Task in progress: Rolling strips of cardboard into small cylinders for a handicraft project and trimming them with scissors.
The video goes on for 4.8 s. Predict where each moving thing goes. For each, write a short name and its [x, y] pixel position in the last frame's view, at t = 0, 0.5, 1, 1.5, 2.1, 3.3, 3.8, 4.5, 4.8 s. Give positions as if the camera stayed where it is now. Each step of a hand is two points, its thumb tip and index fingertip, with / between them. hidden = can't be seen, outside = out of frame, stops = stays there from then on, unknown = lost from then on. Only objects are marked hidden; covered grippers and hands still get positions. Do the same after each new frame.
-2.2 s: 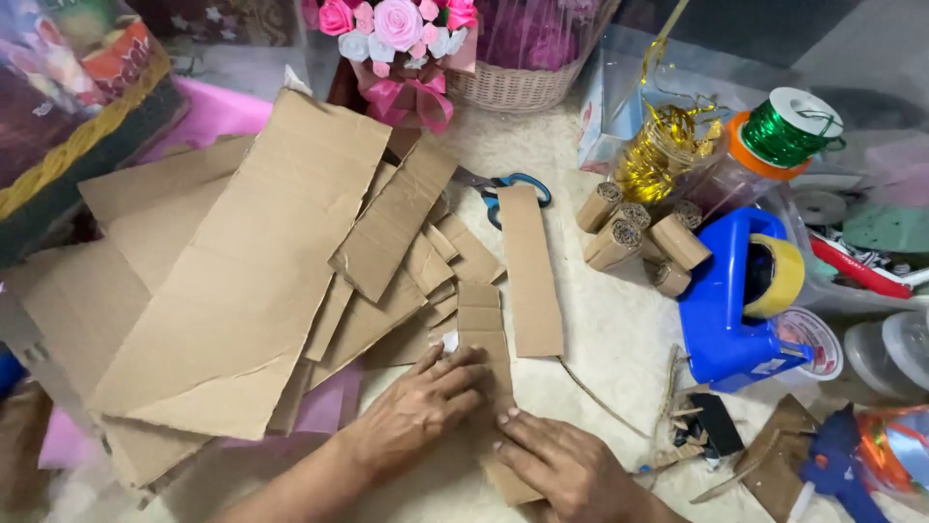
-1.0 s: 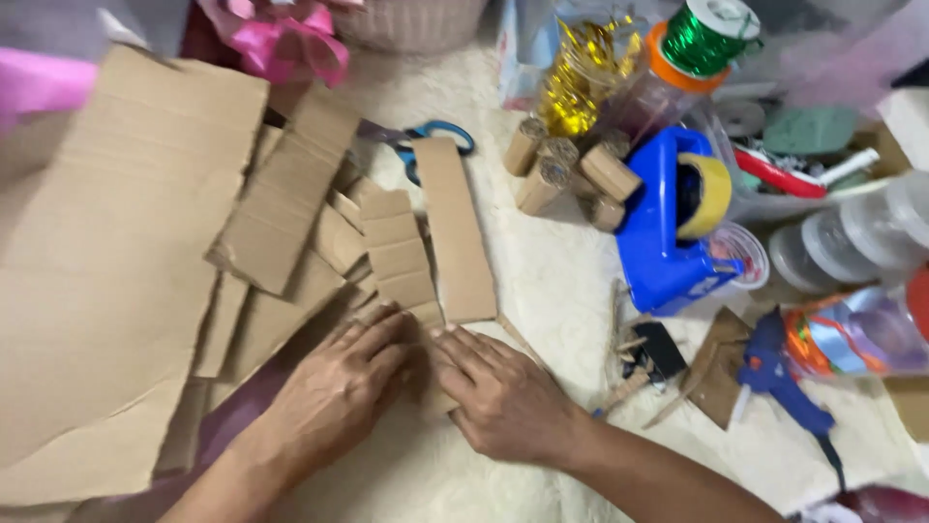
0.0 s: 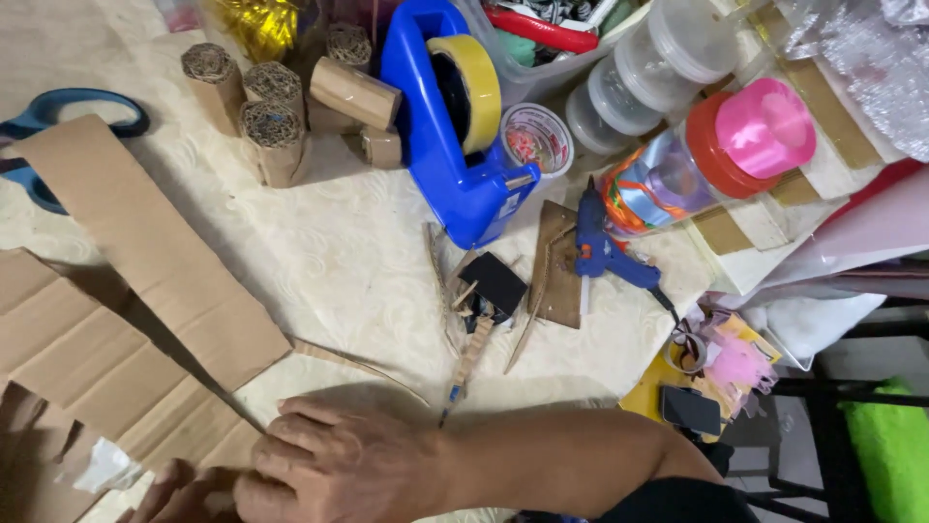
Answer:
creased cardboard strip (roll): [102, 370] [119, 384] [139, 388] [168, 378] [176, 385] [173, 386] [177, 380] [164, 390] [168, 380]
left hand: [240, 519]/[249, 485] [244, 520]/[245, 499] [237, 495]/[238, 501] [230, 516]/[244, 495] [258, 494]/[263, 488] outside/[249, 501] [224, 511]/[252, 487] [245, 488]/[233, 483] [206, 513]/[230, 488]
right hand: [267, 517]/[242, 477] [258, 492]/[276, 483] [257, 483]/[264, 475] [272, 472]/[286, 471] [275, 489]/[281, 493] [271, 482]/[278, 478] [278, 471]/[265, 473] [248, 481]/[267, 475] [256, 462]/[268, 455]

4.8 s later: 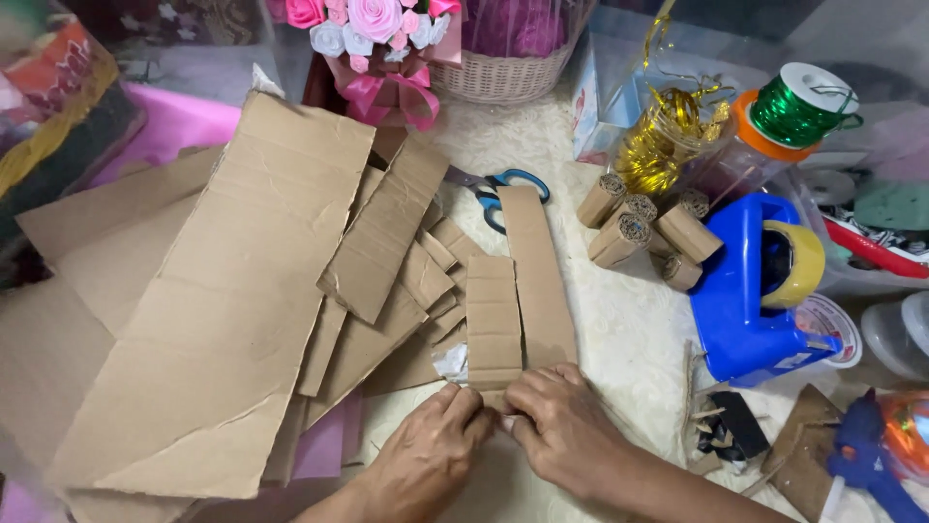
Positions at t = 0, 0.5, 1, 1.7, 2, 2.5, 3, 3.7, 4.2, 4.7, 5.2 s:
creased cardboard strip (roll): [493, 334] [486, 369] [485, 375] [488, 374] [486, 367] [486, 363] [488, 351] [490, 396] [494, 398] [485, 388] [469, 387]
left hand: [469, 430]/[489, 425] [494, 455]/[502, 450] [507, 463]/[488, 453] [501, 445]/[485, 452] [510, 438]/[476, 431] [491, 434]/[481, 441] [484, 413]/[473, 391] [494, 464]/[490, 463] [490, 453]/[498, 432] [475, 430]/[475, 417] [449, 401]/[453, 391]
right hand: [508, 420]/[514, 422] [552, 459]/[533, 433] [517, 463]/[520, 462] [525, 450]/[512, 418] [517, 438]/[518, 437] [513, 417]/[514, 421] [508, 410]/[512, 418] [529, 454]/[520, 450] [525, 498]/[511, 454] [474, 501]/[493, 405] [450, 429]/[470, 333]

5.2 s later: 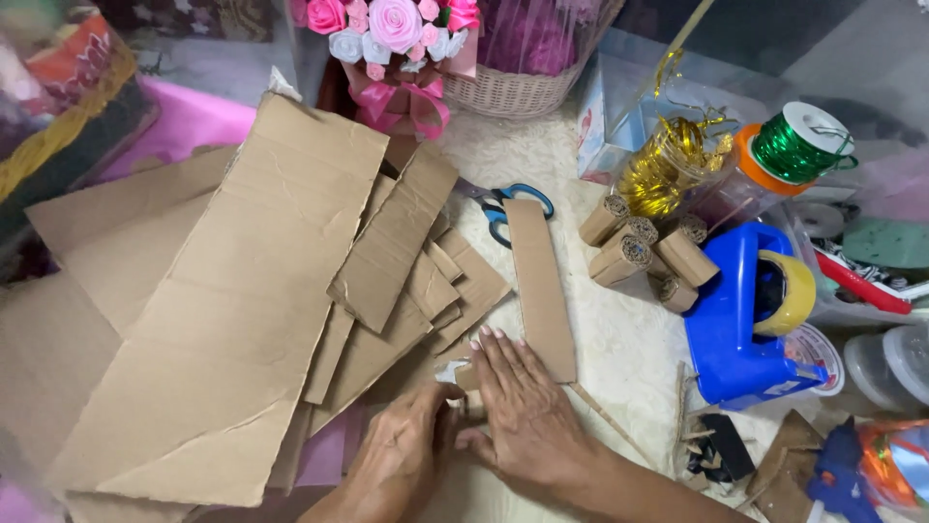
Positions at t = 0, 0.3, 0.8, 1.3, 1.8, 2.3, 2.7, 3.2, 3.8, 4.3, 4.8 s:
creased cardboard strip (roll): [472, 400] [463, 383] [469, 360] [491, 346] [534, 310] [546, 293] [545, 296] [546, 282] [525, 296] [525, 294] [552, 315]
left hand: [452, 413]/[455, 403] [447, 397]/[448, 381] [456, 386]/[464, 332] [504, 361]/[467, 291] [520, 315]/[497, 285] [538, 275]/[517, 252] [539, 285]/[514, 246] [529, 278]/[534, 234] [519, 275]/[513, 253] [509, 298]/[516, 252] [544, 309]/[546, 284]
right hand: [450, 440]/[475, 346] [446, 374]/[439, 307] [449, 339]/[441, 266] [499, 296]/[475, 243] [531, 308]/[523, 281] [551, 312]/[536, 275] [555, 310]/[522, 279] [551, 295]/[537, 271] [544, 308]/[521, 283] [538, 312]/[531, 271] [858, 329]/[846, 318]

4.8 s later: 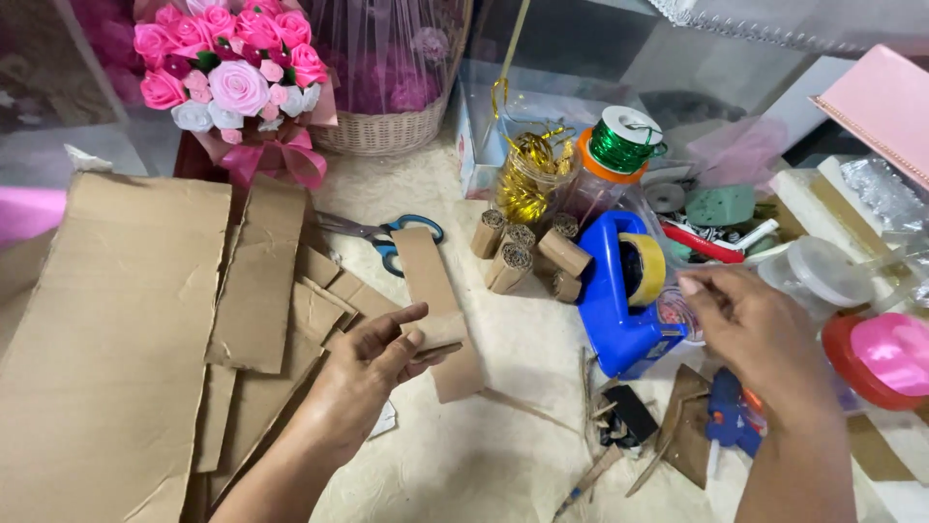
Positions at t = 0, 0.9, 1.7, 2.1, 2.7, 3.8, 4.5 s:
creased cardboard strip (roll): [433, 336] [434, 335] [437, 333] [439, 334] [434, 328] [447, 334] [448, 322]
right hand: [679, 287]/[678, 279] [675, 315]/[679, 333] [668, 346]/[668, 357] [669, 346]/[669, 367] [643, 364]/[641, 371] [461, 358]/[452, 299] [453, 335]/[467, 278]

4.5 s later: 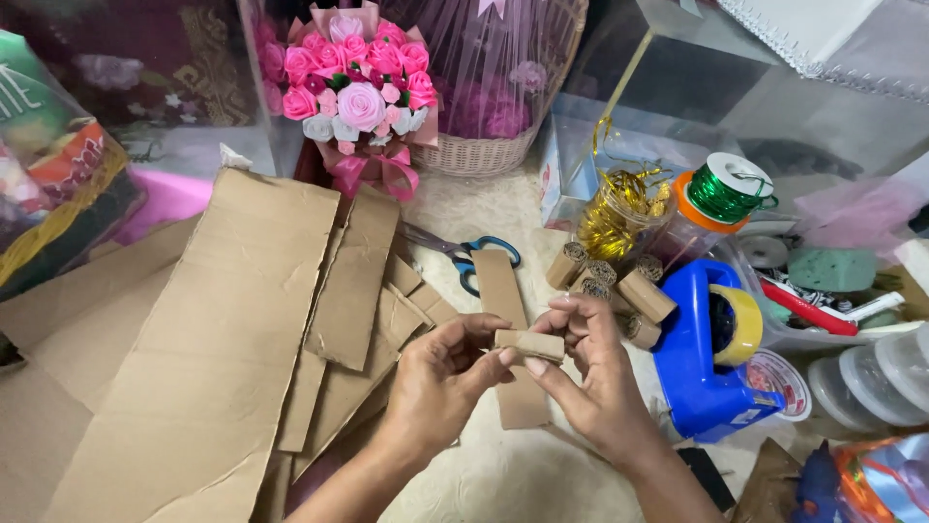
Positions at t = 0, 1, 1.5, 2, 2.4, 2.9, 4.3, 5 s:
creased cardboard strip (roll): [528, 347] [503, 346] [503, 348] [517, 350] [530, 354] [532, 352] [459, 379] [450, 427]
smooth cardboard strip: [508, 323] [508, 323] [508, 323] [508, 323] [508, 323] [508, 323] [510, 345] [487, 329]
left hand: [512, 353]/[510, 330] [493, 335]/[484, 328] [496, 335]/[484, 332] [506, 351]/[497, 341] [514, 371]/[512, 357] [521, 372]/[516, 355] [445, 377]/[440, 354] [474, 449]/[458, 404]
right hand: [532, 361]/[553, 307] [531, 355]/[515, 353] [528, 350]/[516, 339] [526, 345]/[522, 336] [528, 357]/[518, 344] [542, 341]/[531, 345] [528, 363]/[521, 309] [497, 386]/[501, 344]

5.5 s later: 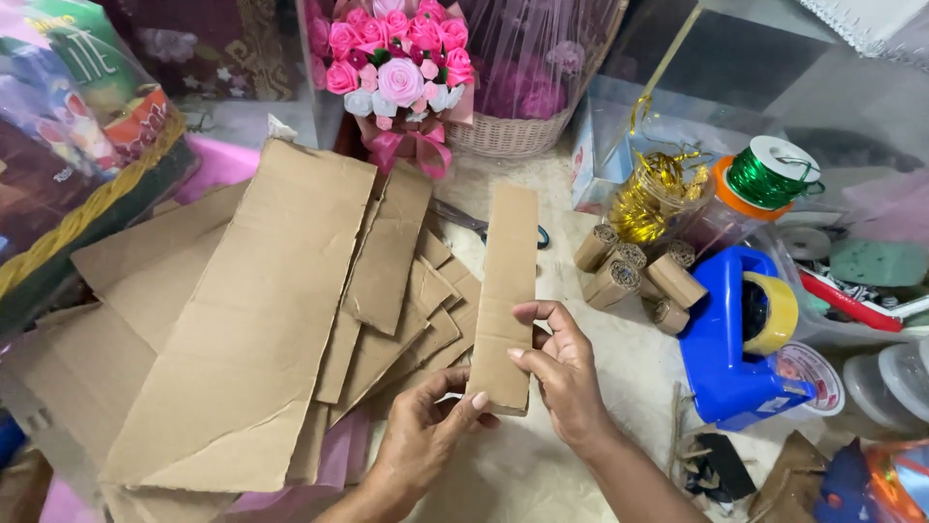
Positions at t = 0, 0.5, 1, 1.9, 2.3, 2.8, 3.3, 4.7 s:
creased cardboard strip (roll): [467, 392] [461, 393] [455, 382] hidden hidden hidden [495, 391] [492, 375]
smooth cardboard strip: [507, 298] [488, 285] [499, 274] [474, 274] [470, 265] [475, 259] [640, 437] [471, 473]
left hand: [484, 394]/[487, 379] [471, 388]/[460, 357] [465, 395]/[442, 361] [460, 385]/[448, 351] [456, 391]/[446, 356] [461, 389]/[448, 362] [472, 411]/[489, 392] [486, 388]/[480, 373]
right hand: [514, 350]/[519, 316] [508, 340]/[528, 283] [487, 373]/[474, 358] [482, 373]/[470, 375] [477, 376]/[463, 370] [480, 375]/[464, 358] [526, 348]/[489, 343] [501, 386]/[489, 365]

